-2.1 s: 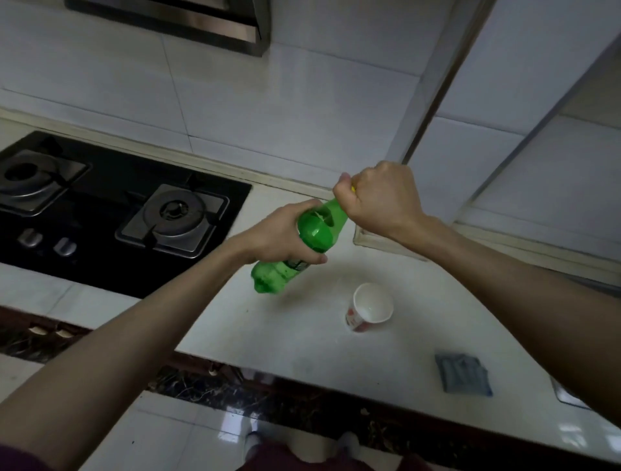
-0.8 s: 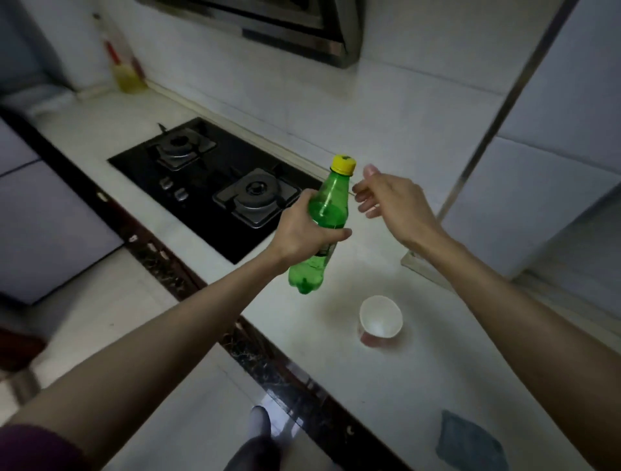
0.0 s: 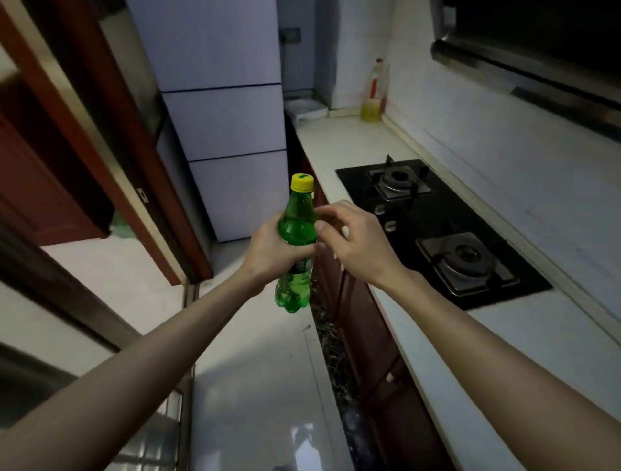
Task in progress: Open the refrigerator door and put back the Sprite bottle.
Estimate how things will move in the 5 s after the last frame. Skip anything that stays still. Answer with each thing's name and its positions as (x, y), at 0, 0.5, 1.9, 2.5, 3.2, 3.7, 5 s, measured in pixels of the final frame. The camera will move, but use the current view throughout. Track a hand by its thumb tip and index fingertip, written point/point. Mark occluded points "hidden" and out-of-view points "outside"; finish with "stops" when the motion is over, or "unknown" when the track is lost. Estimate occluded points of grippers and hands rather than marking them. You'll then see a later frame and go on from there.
green Sprite bottle with yellow cap: (297, 243) (206, 180) (162, 98) (157, 87) (154, 84) (145, 88) (215, 93)
upper refrigerator door: (209, 44) (209, 44) (209, 44) (209, 44) (183, 35) (187, 30) (288, 15)
left hand: (325, 246)/(309, 223) (229, 177)/(214, 163) (171, 92)/(160, 90) (166, 82)/(158, 80) (165, 75)/(149, 81) (153, 79)/(138, 83) (226, 88)/(218, 85)
right hand: (318, 222)/(314, 214) (219, 151)/(218, 154) (165, 81)/(161, 74) (161, 70)/(155, 70) (141, 60)/(140, 61) (163, 83)/(157, 78) (237, 77)/(243, 75)

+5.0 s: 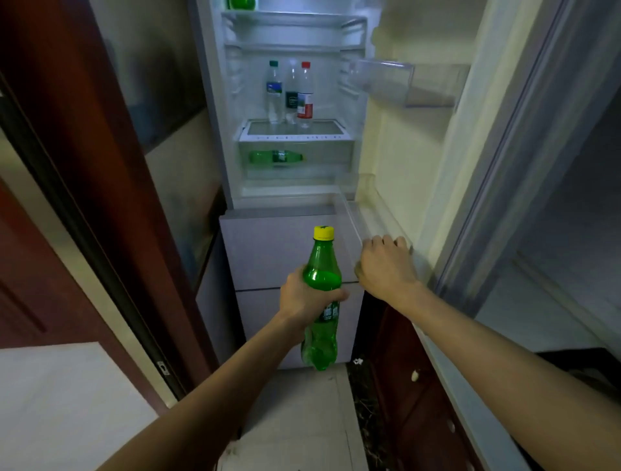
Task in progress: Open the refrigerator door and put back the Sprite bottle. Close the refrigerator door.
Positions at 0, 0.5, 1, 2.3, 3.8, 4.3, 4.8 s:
green Sprite bottle with yellow cap: (322, 297) (346, 241) (336, 145) (364, 166) hidden hidden hidden
upper refrigerator door: (432, 146) (476, 130) (475, 109) (467, 130) (391, 144) (299, 114) (279, 106)
left hand: (347, 294)/(327, 278) (370, 235)/(350, 225) (353, 136)/(332, 131) (377, 176)/(353, 159) (314, 243)/(309, 229) (236, 228)/(240, 223) (223, 212)/(209, 200)
right hand: (360, 258)/(369, 251) (410, 248)/(418, 261) (373, 215)/(381, 213) (366, 215)/(374, 209) (394, 218)/(431, 186) (230, 183)/(256, 157) (234, 171)/(234, 143)

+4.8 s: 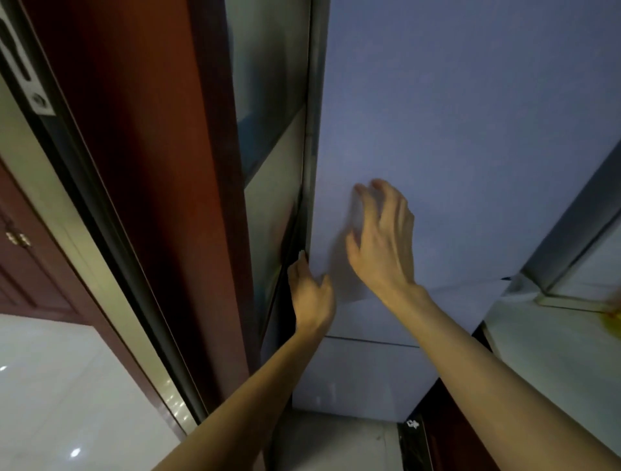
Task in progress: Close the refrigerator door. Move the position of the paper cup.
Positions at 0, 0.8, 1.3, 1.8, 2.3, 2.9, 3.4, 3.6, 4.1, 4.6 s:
left hand: (324, 274)/(304, 249) (338, 228)/(319, 212) (361, 236)/(356, 224) (465, 327)/(461, 329) outside unknown
right hand: (357, 226)/(365, 187) (362, 212)/(357, 173) (415, 239)/(408, 226) (567, 389)/(571, 380) outside unknown

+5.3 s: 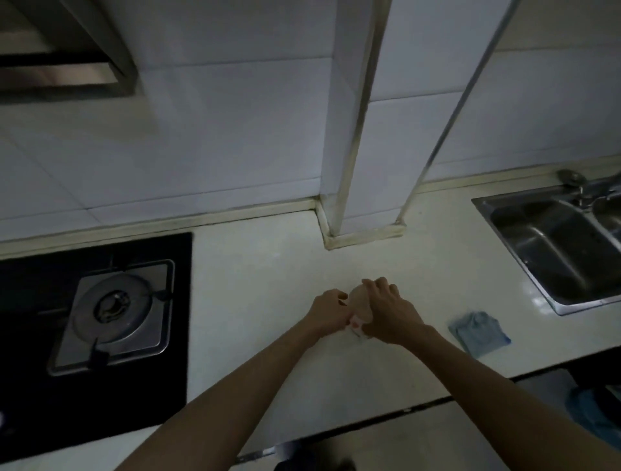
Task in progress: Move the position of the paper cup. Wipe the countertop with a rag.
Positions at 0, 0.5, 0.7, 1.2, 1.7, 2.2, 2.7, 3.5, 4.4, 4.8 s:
red and white paper cup: (359, 309) (290, 241) (273, 223) (268, 217) stops
blue-gray folded rag: (479, 333) (479, 333) (479, 333) (479, 333) (479, 333) (479, 333) (480, 330) (489, 346) (560, 335) (539, 311)
left hand: (354, 305)/(347, 299) (277, 247)/(280, 234) (269, 226)/(268, 217) (265, 226)/(267, 210) (300, 231)/(301, 236) (455, 316)/(454, 311) (489, 394)/(471, 371) (487, 405)/(464, 366) (558, 372)/(536, 360) (551, 364)/(529, 341)
right hand: (359, 327)/(365, 278) (284, 252)/(289, 209) (270, 233)/(272, 193) (268, 227)/(267, 190) (329, 228)/(325, 210) (459, 310)/(452, 293) (483, 367)/(473, 337) (489, 390)/(482, 347) (559, 369)/(547, 328) (531, 341)/(525, 306)

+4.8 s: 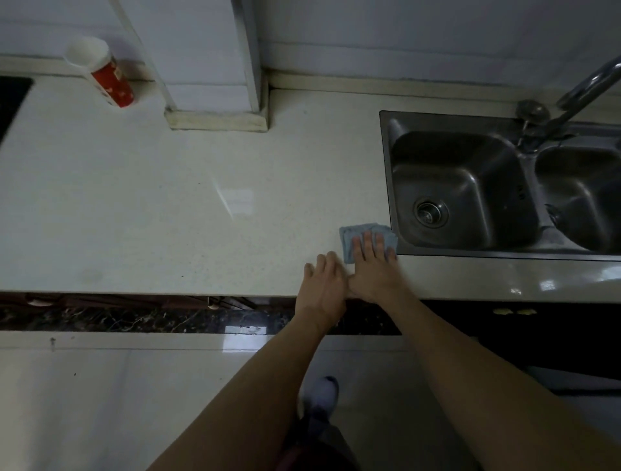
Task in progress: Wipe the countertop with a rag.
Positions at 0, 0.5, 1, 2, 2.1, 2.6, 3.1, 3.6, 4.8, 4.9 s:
blue-gray folded rag: (368, 243) (365, 192) (371, 117) (311, 91) (310, 93) (317, 167) (320, 274) (275, 282) (285, 101) (284, 93)
left hand: (340, 294)/(334, 267) (338, 240)/(338, 219) (343, 211)/(338, 202) (337, 213)/(337, 194) (335, 212)/(336, 193) (300, 264)/(302, 255) (280, 315)/(281, 287) (256, 313)/(256, 298) (254, 208)/(259, 202) (256, 212)/(260, 202)
right hand: (341, 270)/(358, 235) (345, 218)/(359, 189) (357, 146)/(362, 120) (297, 123)/(301, 95) (299, 128)/(300, 98) (308, 202)/(310, 167) (306, 310)/(315, 263) (257, 316)/(272, 268) (279, 138)/(282, 105) (276, 126)/(280, 96)

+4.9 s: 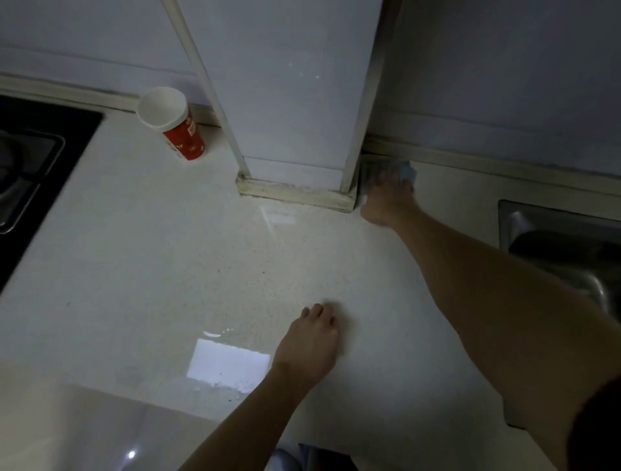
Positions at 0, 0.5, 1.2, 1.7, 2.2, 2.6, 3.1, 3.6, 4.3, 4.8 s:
blue-gray folded rag: (387, 179) (385, 182) (320, 225) (234, 212) (307, 239) (313, 267) (269, 406) (206, 410) (268, 244) (225, 235)
left hand: (329, 330)/(333, 310) (323, 335)/(333, 310) (231, 363)/(242, 338) (213, 362)/(228, 338) (215, 364)/(228, 343) (222, 388)/(235, 357) (197, 445)/(208, 409) (162, 437)/(173, 412) (166, 361)/(184, 341) (150, 343)/(170, 321)
right hand: (363, 205)/(373, 167) (360, 211)/(371, 169) (286, 242)/(315, 209) (212, 244)/(223, 200) (294, 274)/(296, 228) (291, 306)/(303, 258) (234, 465)/(261, 397) (155, 451)/(204, 383) (246, 274)/(264, 230) (209, 270)/(219, 224)

